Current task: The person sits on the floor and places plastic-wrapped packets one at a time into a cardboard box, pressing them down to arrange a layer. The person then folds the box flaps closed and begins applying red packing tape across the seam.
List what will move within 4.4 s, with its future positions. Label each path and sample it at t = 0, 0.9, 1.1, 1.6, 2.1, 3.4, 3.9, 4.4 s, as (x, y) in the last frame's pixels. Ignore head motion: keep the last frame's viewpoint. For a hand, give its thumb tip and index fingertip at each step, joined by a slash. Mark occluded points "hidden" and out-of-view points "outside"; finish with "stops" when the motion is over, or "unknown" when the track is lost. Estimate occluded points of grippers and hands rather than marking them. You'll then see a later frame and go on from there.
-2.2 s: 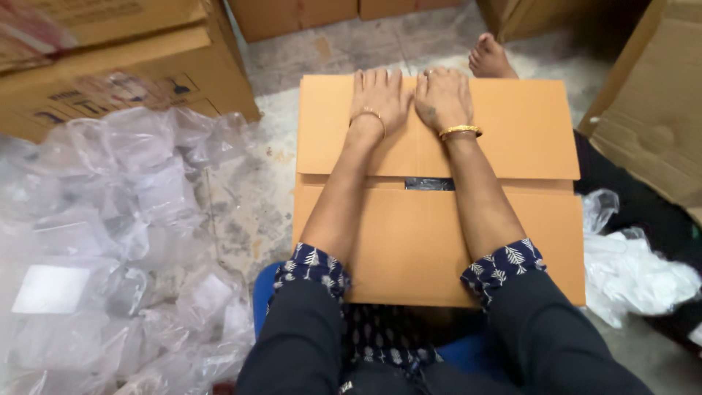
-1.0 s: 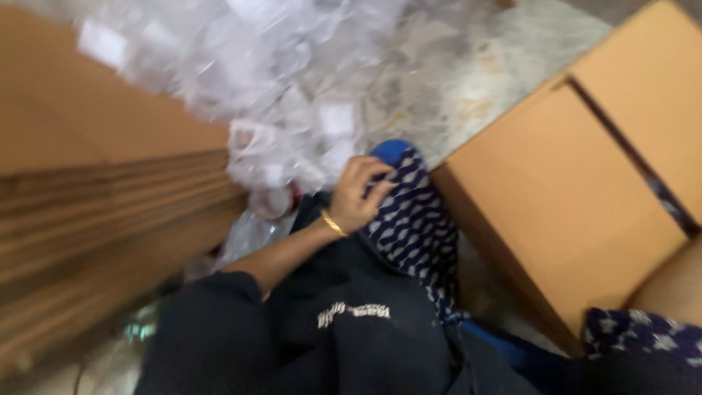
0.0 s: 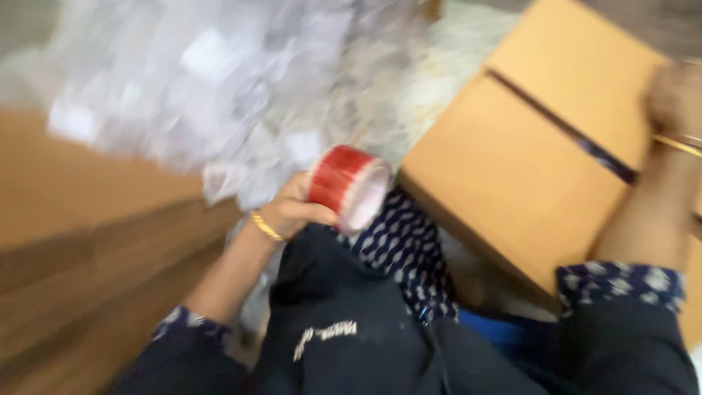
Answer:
red packing tape roll: (349, 189) (688, 18) outside outside outside outside outside outside
left hand: (333, 220)/(350, 188) (615, 73)/(643, 48) (614, 86)/(650, 57) (618, 90)/(654, 59) (616, 112)/(650, 92) (621, 81)/(647, 75) (627, 90)/(657, 82) (626, 85)/(654, 78)
right hand: (658, 72)/(660, 91) (655, 63)/outside (643, 66)/outside (649, 70)/(684, 54) (638, 97)/outside (659, 72)/outside (677, 68)/outside (677, 66)/outside

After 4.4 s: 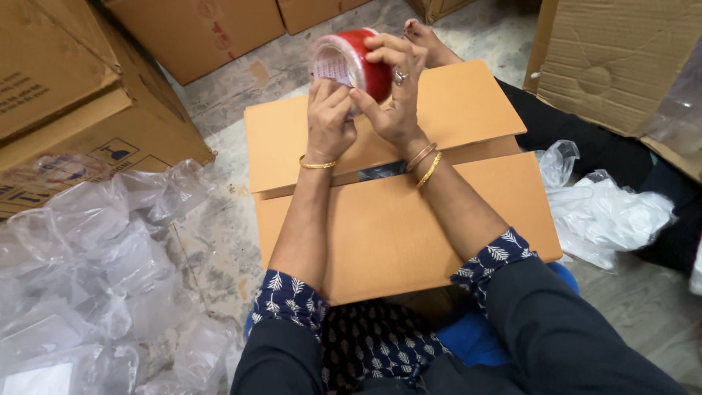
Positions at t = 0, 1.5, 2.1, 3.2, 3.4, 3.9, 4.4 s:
red packing tape roll: (350, 69) (347, 71) (368, 79) (334, 138) stops
left hand: (350, 108)/(356, 95) (345, 112)/(349, 104) (351, 123)/(358, 99) (305, 94)/(321, 108) (307, 98)/(332, 97) (310, 93)/(329, 106) (305, 97)/(326, 105)
right hand: (352, 89)/(373, 61) (394, 74)/(392, 65) (384, 88)/(384, 51) (343, 140)/(344, 121) (347, 143)/(344, 129) (345, 136)/(362, 127) (342, 141)/(355, 125)

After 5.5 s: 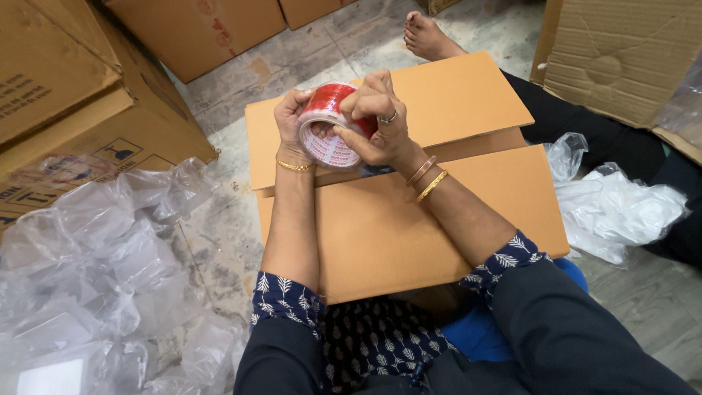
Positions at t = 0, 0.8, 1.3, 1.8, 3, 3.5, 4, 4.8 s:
red packing tape roll: (335, 125) (336, 123) (333, 125) (331, 128) (329, 91) (341, 92) stops
left hand: (305, 91)/(323, 105) (302, 89)/(325, 92) (297, 96)/(305, 102) (289, 103)/(300, 111) (292, 103)/(302, 107) (332, 112)/(325, 112) (358, 125)/(346, 123) (346, 118)/(336, 120)
right hand: (335, 127)/(360, 110) (337, 126)/(361, 119) (339, 146)/(351, 116) (334, 153)/(335, 121) (328, 105)/(343, 61) (335, 95)/(367, 61) (365, 84)/(390, 61) (354, 78)/(377, 74)

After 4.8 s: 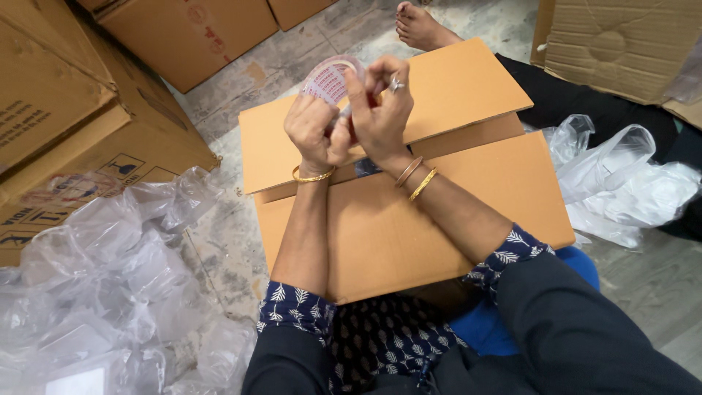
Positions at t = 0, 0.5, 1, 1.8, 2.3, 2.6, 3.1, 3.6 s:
red packing tape roll: (337, 95) (323, 130) (376, 293) (389, 391) (390, 391) (394, 390) (397, 392) outside
left hand: (341, 118)/(332, 120) (280, 98)/(290, 106) (343, 259)/(350, 270) (375, 345)/(371, 368) (380, 333)/(375, 358) (382, 336)/(374, 356) (380, 326)/(382, 337) (392, 325)/(409, 329)
right hand: (347, 77)/(370, 71) (339, 163)/(324, 114) (395, 332)/(414, 312) outside outside outside outside outside

